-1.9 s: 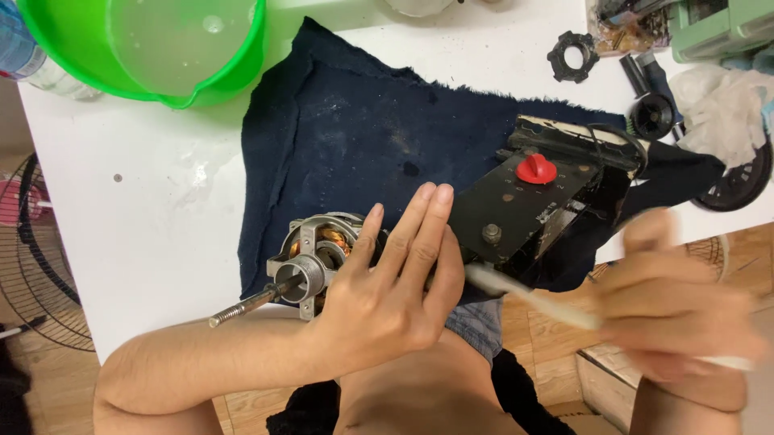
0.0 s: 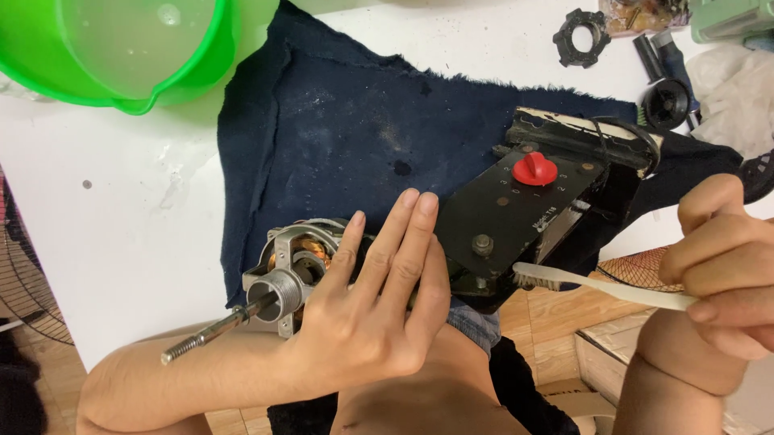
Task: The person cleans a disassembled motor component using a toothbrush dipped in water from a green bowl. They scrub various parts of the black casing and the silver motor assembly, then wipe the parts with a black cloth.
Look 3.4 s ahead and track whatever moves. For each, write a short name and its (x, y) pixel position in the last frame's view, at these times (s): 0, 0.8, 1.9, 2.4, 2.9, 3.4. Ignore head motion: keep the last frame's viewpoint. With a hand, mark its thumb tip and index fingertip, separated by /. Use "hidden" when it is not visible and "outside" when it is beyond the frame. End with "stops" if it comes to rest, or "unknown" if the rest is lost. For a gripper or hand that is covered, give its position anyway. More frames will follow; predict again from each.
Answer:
white toothbrush: (641, 296) (540, 302) (632, 303) (268, 61) (141, 12) outside
fan motor assembly with black casing: (474, 245) (472, 244) (467, 246) (441, 245) (428, 255) (430, 251)
left hand: (435, 261)/(436, 254) (434, 255)/(435, 260) (424, 257)/(427, 259) (413, 268)/(413, 251) (398, 269)/(400, 260) (399, 266)/(400, 260)
right hand: (738, 318)/(695, 316) (554, 278)/(540, 270) (724, 338)/(671, 317) (297, 87)/(273, 60) (162, 20)/(143, 22) outside

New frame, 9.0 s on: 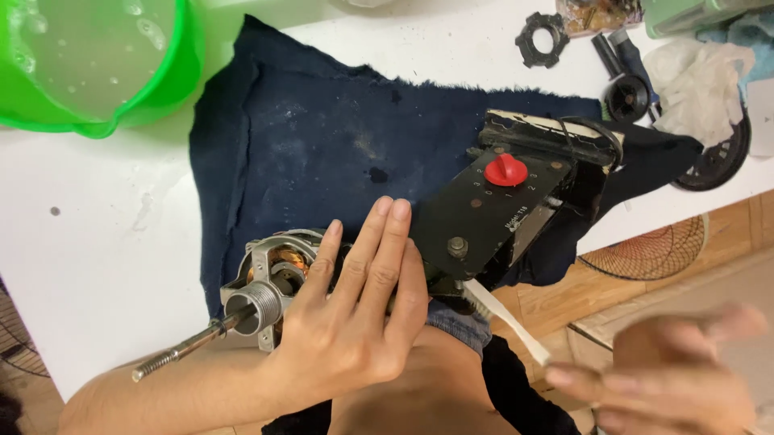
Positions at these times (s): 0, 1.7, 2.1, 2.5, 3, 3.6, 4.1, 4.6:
white toothbrush: (536, 350) (506, 269) (498, 275) (530, 266) (487, 249) (542, 266) hidden hidden
fan motor assembly with black casing: (450, 245) (448, 249) (450, 247) (438, 233) (438, 234) (432, 226) (434, 228) (426, 231)
left hand: (413, 268)/(413, 254) (412, 265)/(412, 263) (414, 261)/(414, 262) (403, 259)/(401, 241) (401, 252)/(400, 242) (400, 258)/(400, 243) (402, 244)/(398, 242) (393, 249)/(392, 244)
right hand: (708, 318)/(600, 369) (573, 276)/(543, 288) (578, 326)/(569, 311) (627, 345)/(625, 334) (589, 278)/(556, 268) (660, 309)/(606, 259) (549, 282)/(550, 280) (534, 298)/(510, 286)

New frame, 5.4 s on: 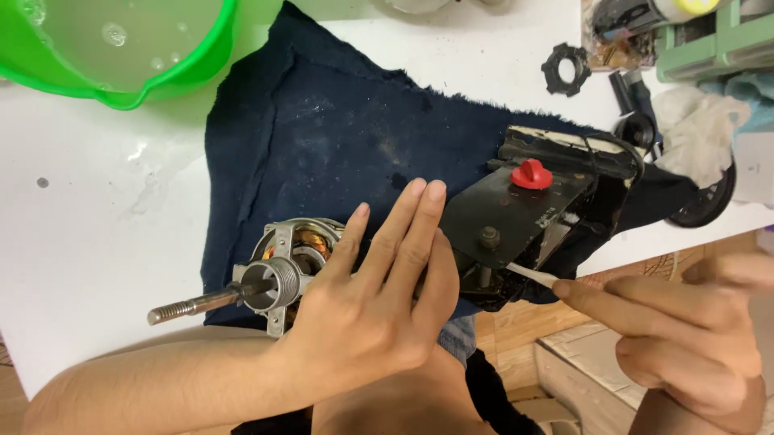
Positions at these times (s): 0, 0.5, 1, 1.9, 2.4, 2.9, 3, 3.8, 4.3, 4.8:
white toothbrush: (547, 280) (617, 268) (631, 249) (679, 174) (531, 197) (653, 231) (687, 237) (637, 192) (608, 167) (585, 200)
fan motor assembly with black casing: (479, 240) (481, 232) (492, 240) (482, 225) (454, 157) (451, 165) (452, 163) (438, 179) (450, 181) (430, 149)
left hand: (445, 258)/(437, 253) (449, 256)/(439, 243) (480, 284)/(444, 232) (456, 247)/(433, 212) (413, 189)/(383, 134) (409, 203)/(380, 150) (408, 202)/(380, 149) (351, 317)/(337, 259) (326, 331)/(319, 278) (312, 302)/(302, 245)
right hand: (641, 327)/(655, 373) (725, 312)/(667, 280) outside/(734, 255) outside/(723, 173) (580, 250)/(568, 222) (736, 324)/(667, 253) (752, 289)/(711, 263) (665, 324)/(638, 286) (601, 176)/(619, 135) (537, 165)/(543, 80)

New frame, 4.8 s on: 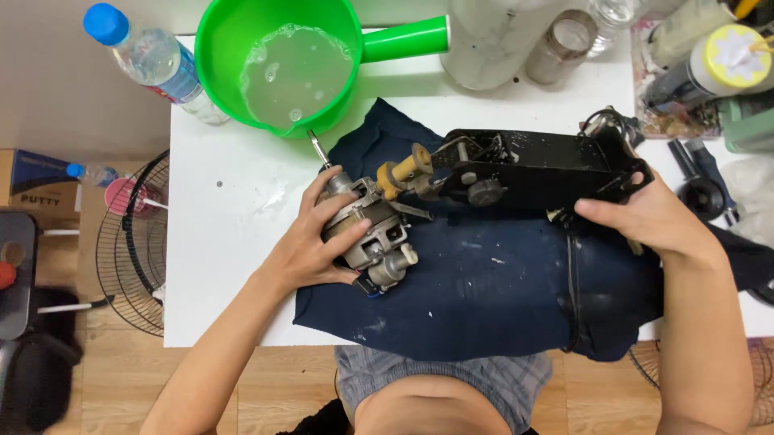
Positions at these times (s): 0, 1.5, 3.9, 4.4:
white toothbrush: (635, 245) (658, 174) (292, 80) (292, 80)
fan motor assembly with black casing: (474, 175) (473, 174) (483, 189) (496, 216)
black cloth: (740, 260) hidden outside (592, 205)
left hand: (367, 279)/(366, 225) (346, 274)/(359, 212) (481, 235)/(476, 152) (489, 256)/(494, 177)
right hand: (576, 202)/(584, 134) (606, 211)/(591, 152) outside (574, 243)/(539, 239)

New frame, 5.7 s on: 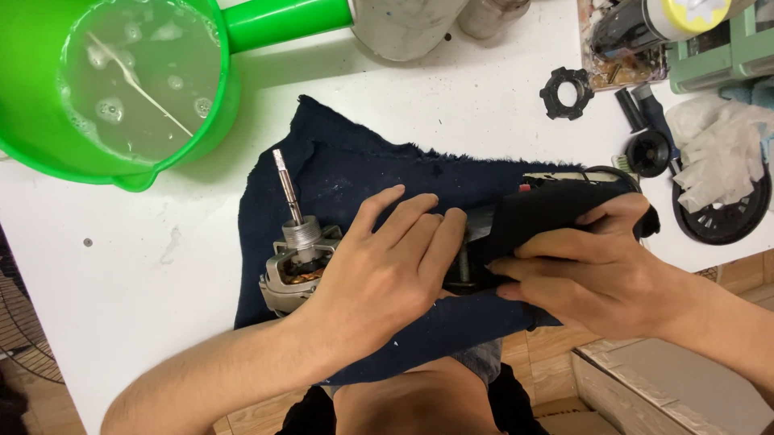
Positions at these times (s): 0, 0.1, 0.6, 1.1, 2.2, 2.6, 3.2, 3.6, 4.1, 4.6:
fan motor assembly with black casing: (469, 251) (470, 252) (471, 259) (462, 254) (478, 253) (485, 254) (488, 260) (485, 257) (480, 271) (476, 264)
black cloth: (556, 211) (556, 215) (569, 210) (570, 219) (613, 236) (594, 233) (600, 266) (599, 271) (588, 227) (545, 245)
left hand: (449, 244)/(457, 214) (449, 243)/(456, 214) (487, 276)/(461, 212) (469, 285)/(458, 210) (469, 269)/(464, 213) (487, 288)/(469, 213) (488, 285)/(473, 217) (493, 282)/(469, 214) (454, 245)/(458, 218) (455, 247)/(446, 248)
right hand: (511, 282)/(528, 284) (517, 277)/(530, 290) (513, 289)/(529, 280) (489, 286)/(479, 261) (676, 249)/(691, 217) (593, 304)/(604, 267) (547, 349)/(530, 330) (556, 332)/(562, 296) (553, 259)/(506, 247) (518, 221)/(549, 228)

